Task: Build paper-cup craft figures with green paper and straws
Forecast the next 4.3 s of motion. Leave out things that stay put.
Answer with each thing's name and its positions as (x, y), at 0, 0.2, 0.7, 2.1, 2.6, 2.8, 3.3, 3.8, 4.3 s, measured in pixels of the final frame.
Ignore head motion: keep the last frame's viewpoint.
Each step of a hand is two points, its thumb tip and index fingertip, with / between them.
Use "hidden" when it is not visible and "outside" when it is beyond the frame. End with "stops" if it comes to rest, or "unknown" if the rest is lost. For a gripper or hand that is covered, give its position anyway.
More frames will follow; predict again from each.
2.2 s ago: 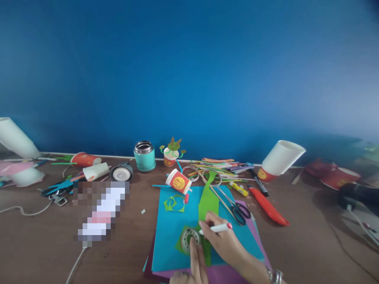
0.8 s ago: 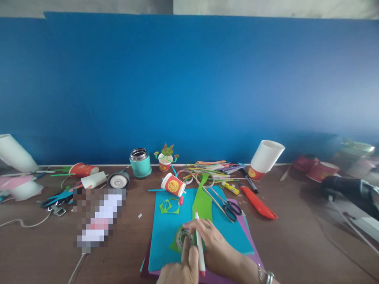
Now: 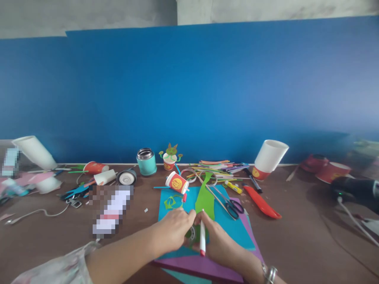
white marker with red end: (203, 237) (224, 258) outside (200, 279) (210, 271) (214, 262) (215, 244) (216, 234) (216, 231)
left hand: (186, 238)/(191, 223) (188, 247)/(186, 233) (185, 240)/(189, 235) (186, 237)/(190, 234) (186, 238)/(190, 234) (187, 242)/(190, 234) (188, 240)/(190, 235) (189, 238)/(191, 233) (190, 237)/(192, 235)
right hand: (193, 242)/(197, 228) (211, 241)/(209, 243) (187, 263)/(176, 255) (196, 259)/(185, 256) (202, 257)/(190, 256) (204, 259)/(192, 251) (206, 243)/(203, 248) (207, 236)/(205, 241) (205, 229)/(205, 235)

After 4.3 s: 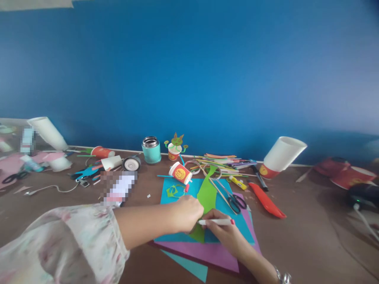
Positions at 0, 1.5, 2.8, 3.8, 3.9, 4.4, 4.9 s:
white marker with red end: (216, 222) (209, 224) (207, 238) stops
clear tape roll with white core: hidden (196, 220) (195, 238) (196, 237) (196, 237) (195, 236) (194, 240)
long green paper strip: (207, 201) (196, 203) (196, 206) stops
left hand: (190, 225)/(192, 224) (190, 231)/(195, 204) (177, 232)/(195, 214) (191, 255)/(197, 217) (190, 255)/(197, 217) (193, 253)/(197, 220) (191, 253)/(193, 227)
right hand: (206, 219)/(205, 225) (216, 245)/(196, 211) (209, 255)/(192, 228) (204, 257)/(191, 226) (203, 251)/(192, 226) (202, 248)/(194, 227) (201, 253)/(194, 233)

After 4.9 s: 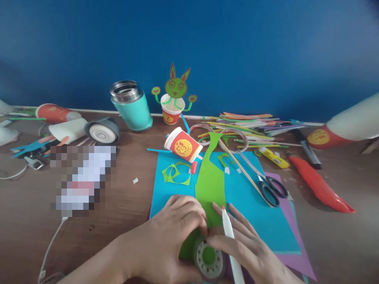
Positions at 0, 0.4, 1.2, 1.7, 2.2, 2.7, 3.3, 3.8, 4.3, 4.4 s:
white marker with red end: (232, 248) (230, 251) (231, 263) (233, 253) outside outside outside (217, 273) (235, 269) outside
clear tape roll with white core: (208, 256) (209, 260) (211, 264) (208, 261) (209, 261) (208, 263) (207, 261) (202, 262) (204, 262) (205, 261)
left hand: outside/(208, 241) outside/(205, 246) outside/(213, 241) outside/(214, 247) outside/(208, 255) (207, 280)/(207, 259) (202, 276)/(204, 258) (208, 277)/(208, 257) outside/(205, 257) outside/(206, 256)
right hand: (219, 268)/(208, 245) (218, 277)/(207, 251) outside/(208, 245) (219, 277)/(205, 242) unknown

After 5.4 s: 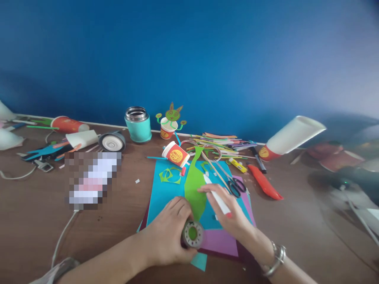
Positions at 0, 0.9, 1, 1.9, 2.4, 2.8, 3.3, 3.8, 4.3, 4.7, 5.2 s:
white marker with red end: (217, 197) (213, 202) (213, 202) (214, 202) (215, 201) (226, 228) (210, 240) (201, 241) (199, 201) (213, 218) (198, 233)
clear tape roll with white core: (192, 234) (195, 215) (195, 215) (196, 217) (196, 217) (196, 216) (195, 215) stops
left hand: (191, 248)/(193, 226) (194, 229)/(197, 208) (193, 229)/(198, 208) (189, 231)/(198, 209) (192, 232)/(199, 208) (192, 230)/(199, 208) (193, 228)/(199, 210) (189, 227)/(198, 210) (193, 231)/(196, 213) (194, 232)/(198, 212) (189, 226)/(198, 210)
right hand: (211, 195)/(203, 191) (207, 200)/(198, 195) (207, 200)/(199, 195) (208, 202)/(198, 195) (209, 201)/(200, 190) (216, 216)/(212, 221) (204, 225)/(202, 235) (203, 224)/(201, 236) (200, 206)/(202, 210) (203, 214)/(204, 221) (203, 226)/(194, 225)

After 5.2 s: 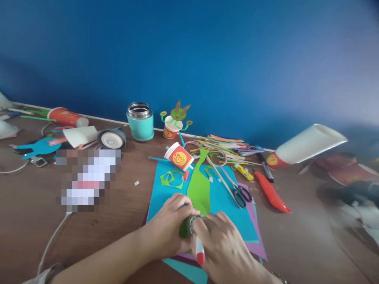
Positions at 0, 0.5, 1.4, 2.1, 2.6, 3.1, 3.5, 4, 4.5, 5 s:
white marker with red end: (200, 246) (219, 205) (219, 209) (210, 214) (219, 205) (224, 205) (227, 210) (224, 208) (218, 217) (216, 218)
clear tape roll with white core: (194, 225) (198, 227) (201, 211) (219, 187) stops
long green paper strip: (198, 198) (198, 198) (197, 204) (197, 207) (196, 207) (196, 205) (195, 204) (197, 208) stops
left hand: (190, 236)/(201, 220) (194, 244)/(201, 219) (187, 212)/(195, 198) (179, 202)/(186, 195) (177, 210)/(187, 192) (181, 217)/(189, 195) (185, 234)/(188, 195) (176, 223)/(190, 197) (175, 223)/(193, 197) (175, 224)/(193, 198)
right hand: (206, 239)/(196, 237) (213, 200)/(211, 208) (209, 223)/(208, 208) (216, 222)/(199, 207) (220, 195)/(206, 202) (215, 197)/(203, 193) (217, 199)/(205, 199) (211, 199)/(207, 205) (202, 210)/(210, 218) (201, 212)/(209, 220)

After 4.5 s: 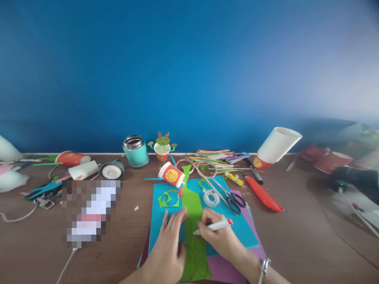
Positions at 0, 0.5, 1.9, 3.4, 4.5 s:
right hand: (199, 223)/(207, 230) (198, 226)/(206, 232) (197, 223)/(205, 230) (197, 213)/(205, 223) (200, 215)/(207, 224)

